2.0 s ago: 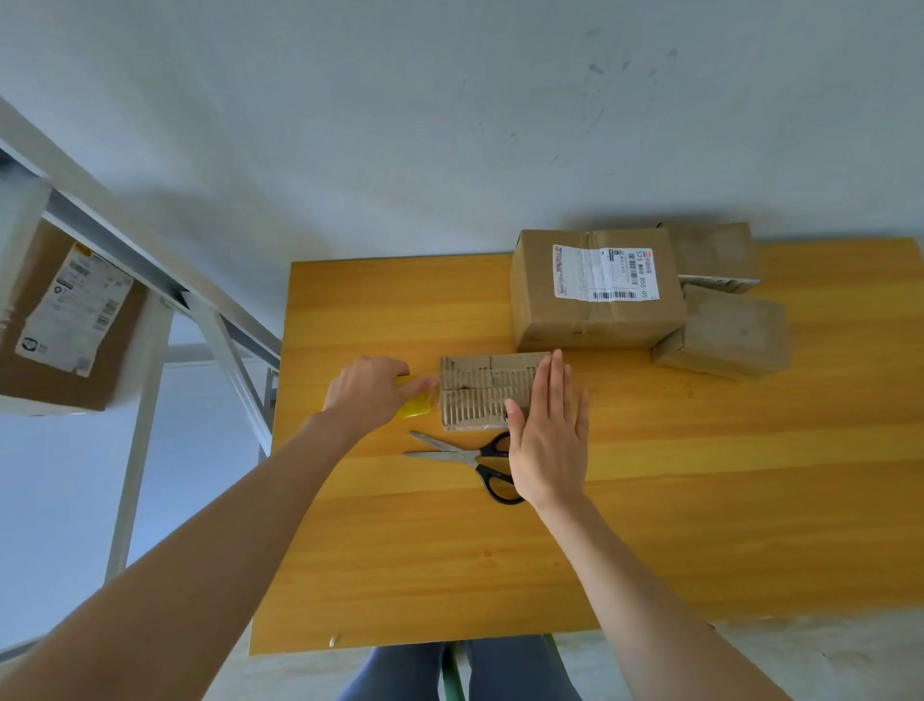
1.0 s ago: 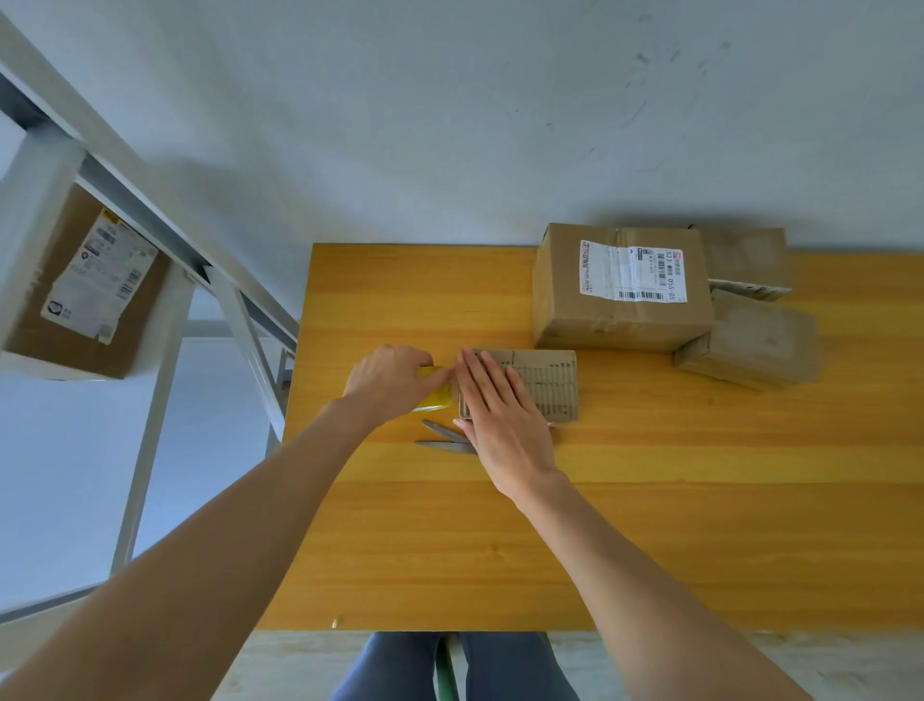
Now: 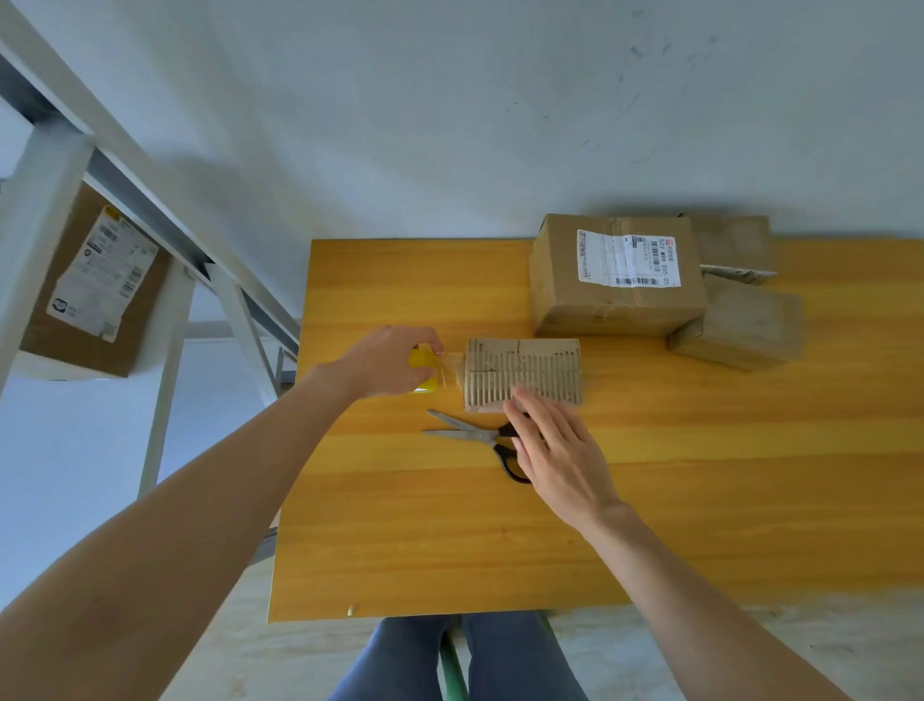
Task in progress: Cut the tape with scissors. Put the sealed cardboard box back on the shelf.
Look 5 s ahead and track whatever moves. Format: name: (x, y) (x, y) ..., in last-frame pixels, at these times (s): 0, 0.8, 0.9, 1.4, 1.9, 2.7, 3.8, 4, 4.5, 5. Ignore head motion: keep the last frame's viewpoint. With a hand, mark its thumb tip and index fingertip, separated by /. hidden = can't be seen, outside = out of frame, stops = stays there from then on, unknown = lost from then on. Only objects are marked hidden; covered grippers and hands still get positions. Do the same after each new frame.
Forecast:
yellow tape roll: (416, 369) (413, 378) (412, 376) (404, 375) (409, 381) (365, 331) (392, 412) (403, 420) (446, 425) (450, 416)
black-handled scissors: (491, 437) (496, 451) (502, 460) (474, 465) (470, 430) (484, 432) (470, 451) stops
left hand: (433, 370)/(442, 357) (435, 374)/(445, 361) (433, 372)/(444, 358) (426, 369)/(438, 361) (457, 374)/(440, 365) (431, 362)/(432, 335) (415, 384)/(430, 381) (428, 392)/(442, 390) (480, 406)/(498, 369) (489, 411)/(431, 412)
right hand: (517, 433)/(514, 397) (543, 505)/(539, 464) (519, 486)/(534, 455) (445, 458)/(463, 503) (444, 421)/(464, 471) (458, 429)/(489, 474) (495, 472)/(497, 442) (493, 464)/(497, 447) (497, 397)/(495, 413) (570, 386)/(565, 398)

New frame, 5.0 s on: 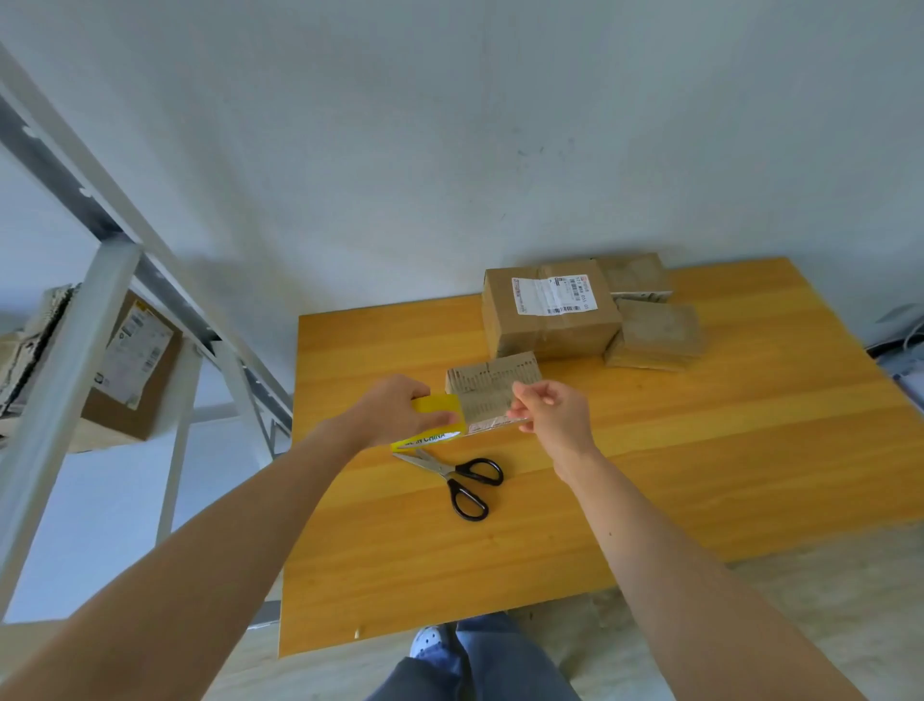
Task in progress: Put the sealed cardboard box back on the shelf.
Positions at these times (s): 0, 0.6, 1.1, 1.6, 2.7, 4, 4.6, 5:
yellow tape roll: (426, 422) (415, 408) (407, 412) (406, 415) (406, 421) (403, 429) (405, 431) (405, 421)
black-handled scissors: (449, 473) (449, 473) (449, 473) (449, 473) (449, 473) (475, 487) (478, 465) (472, 448)
left hand: (457, 414)/(410, 421) (449, 392)/(399, 403) (441, 398)/(393, 406) (439, 403)/(397, 411) (438, 405)/(434, 399) stops
right hand: (517, 385)/(516, 397) (537, 375)/(536, 384) (522, 381)/(531, 396) (517, 388)/(528, 397) (481, 438)/(491, 369) (499, 516)/(503, 487) (450, 467)/(481, 504) (447, 449)/(477, 486)

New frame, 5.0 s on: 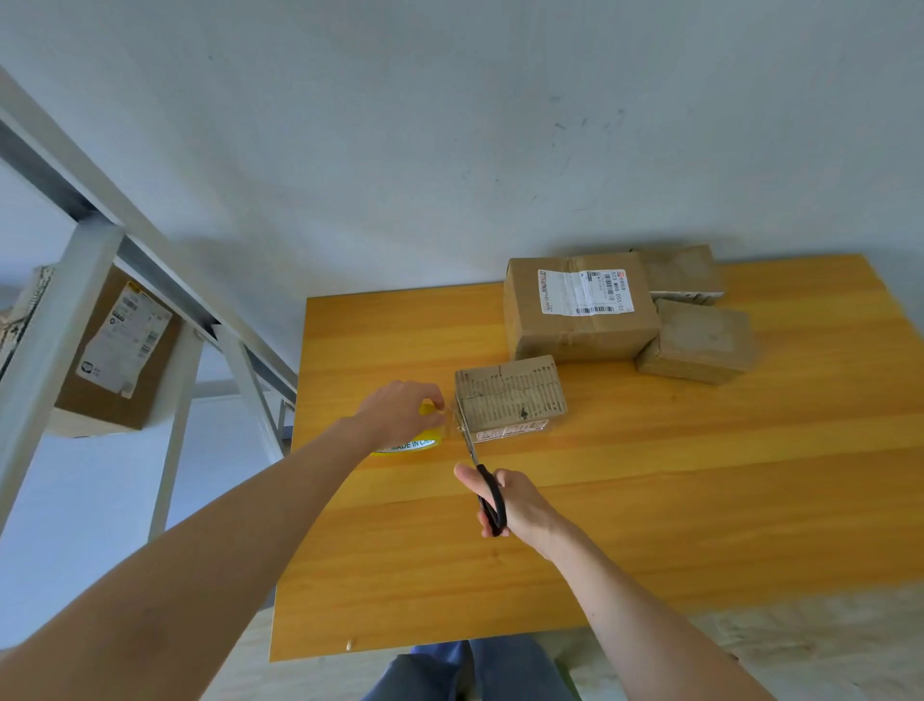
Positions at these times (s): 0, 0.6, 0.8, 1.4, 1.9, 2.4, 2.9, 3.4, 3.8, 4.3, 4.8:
yellow tape roll: (410, 426) (382, 398) (373, 392) (361, 418) (390, 429) (395, 443) (407, 440) (408, 427) (416, 402) (425, 393) (434, 381)
black-handled scissors: (479, 467) (477, 465) (475, 466) (480, 465) (486, 485) (471, 482) stops
left hand: (446, 413)/(441, 408) (444, 401)/(444, 391) (437, 395)/(436, 381) (421, 406)/(418, 394) (418, 409)/(413, 405) (415, 414)/(427, 406) (434, 409)/(447, 399) (458, 405)/(401, 402) (463, 376)/(427, 363) (456, 364)/(418, 387) (460, 357)/(428, 362)
right hand: (451, 468)/(482, 508) (449, 473)/(486, 494) (447, 473)/(485, 504) (447, 473)/(502, 503) (479, 504)/(518, 472) (487, 492)/(497, 468) (448, 399)/(454, 405) (508, 377)/(505, 394) (506, 355)/(511, 358) (515, 357)/(514, 357) (516, 362)/(518, 363)

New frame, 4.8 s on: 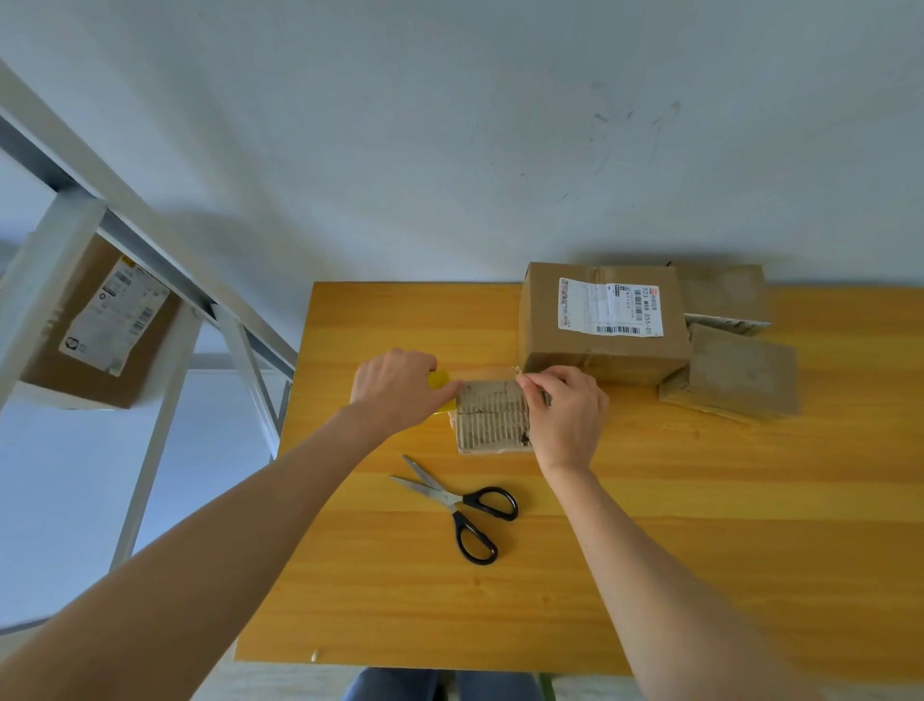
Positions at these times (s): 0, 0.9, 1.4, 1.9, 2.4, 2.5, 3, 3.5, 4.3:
yellow tape roll: (430, 392) (431, 389) (416, 398) (404, 392) (391, 401) (390, 403) (378, 422) stops
black-handled scissors: (455, 502) (455, 502) (455, 502) (455, 502) (455, 502) (455, 502) (455, 501) (453, 525) (455, 460)
left hand: (460, 369)/(427, 370) (469, 369)/(433, 368) (449, 384)/(452, 376) (453, 386)/(449, 377) (442, 406)/(435, 382) (442, 407)/(440, 382) (433, 402)/(437, 388) stops
right hand: (522, 379)/(525, 380) (464, 404)/(477, 379) (456, 414)/(484, 385) (454, 415)/(487, 388) (451, 419)/(485, 376) (453, 412)/(484, 356) (472, 561)/(488, 523) (425, 551)/(469, 547) (429, 465)/(449, 490)

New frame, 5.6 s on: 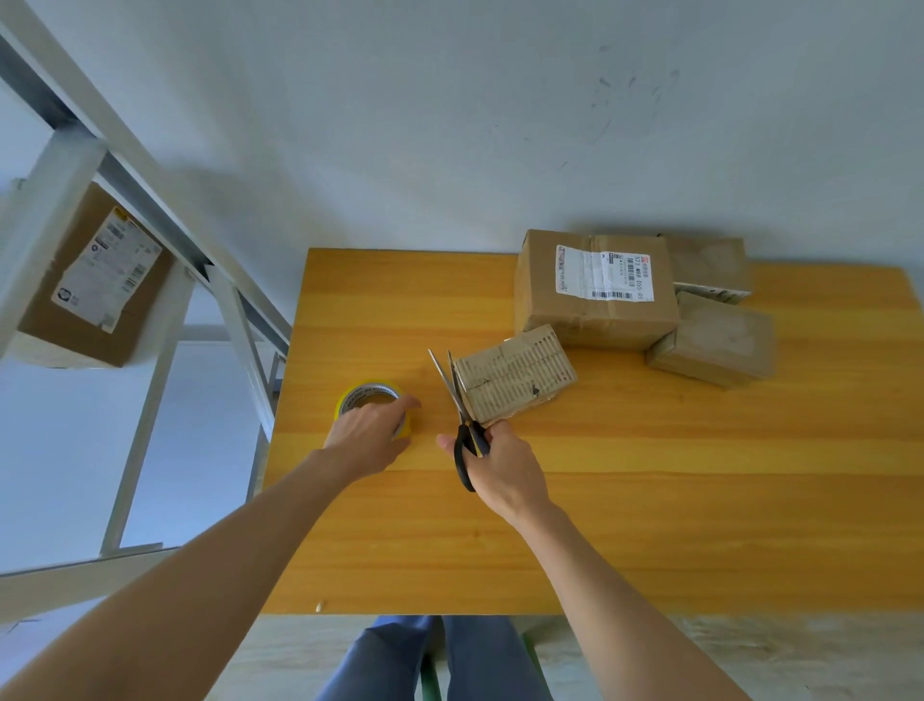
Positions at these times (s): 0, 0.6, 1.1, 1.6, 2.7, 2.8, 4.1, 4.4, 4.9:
small cardboard box with ribbed flaps: (514, 376) (514, 376) (522, 381) (523, 379) (513, 384) (511, 384) (515, 384) (516, 385) (483, 364)
black-handled scissors: (466, 422) (463, 425) (452, 454) (467, 464) (485, 471) stops
left hand: (412, 434)/(417, 392) (510, 374)/(484, 331) (505, 413)/(504, 348) (521, 419)/(513, 336) (505, 361)/(496, 325) (500, 351)/(493, 334) (440, 421)/(493, 365) (432, 433)/(494, 389) (420, 401)/(468, 363)
right hand: (439, 432)/(474, 440) (437, 431)/(479, 440) (429, 460)/(473, 477) (467, 486)/(492, 462) (537, 356)/(536, 341) (517, 353)/(518, 336) (554, 423)/(519, 361) (574, 451)/(531, 377) (526, 398)/(495, 353)

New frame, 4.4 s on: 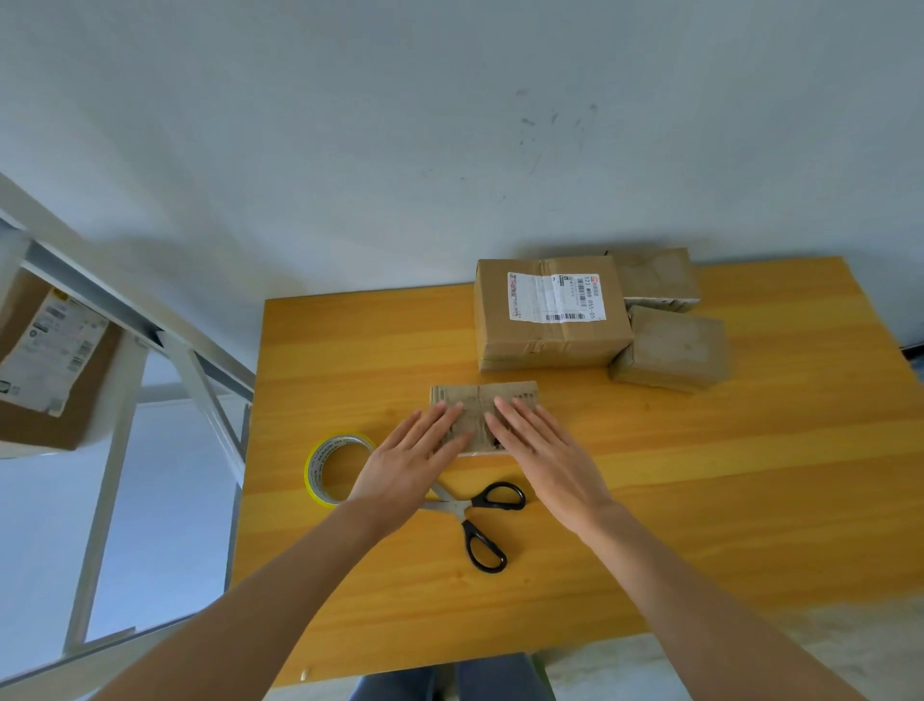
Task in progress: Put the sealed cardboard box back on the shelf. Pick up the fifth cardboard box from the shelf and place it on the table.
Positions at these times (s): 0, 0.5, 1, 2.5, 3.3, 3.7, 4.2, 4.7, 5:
small cardboard box with ribbed flaps: (484, 416) (449, 399) (447, 401) (425, 312) stops
left hand: (404, 476)/(460, 425) (388, 445)/(432, 401) (401, 408)/(415, 381) (371, 347)/(411, 296) (395, 359)/(400, 313) (379, 505)/(395, 438) outside outside outside
right hand: (548, 476)/(496, 408) (494, 429)/(458, 388) (478, 406)/(495, 382) (449, 341)/(420, 288) (470, 358)/(464, 293) (456, 527)/(492, 449) outside outside outside

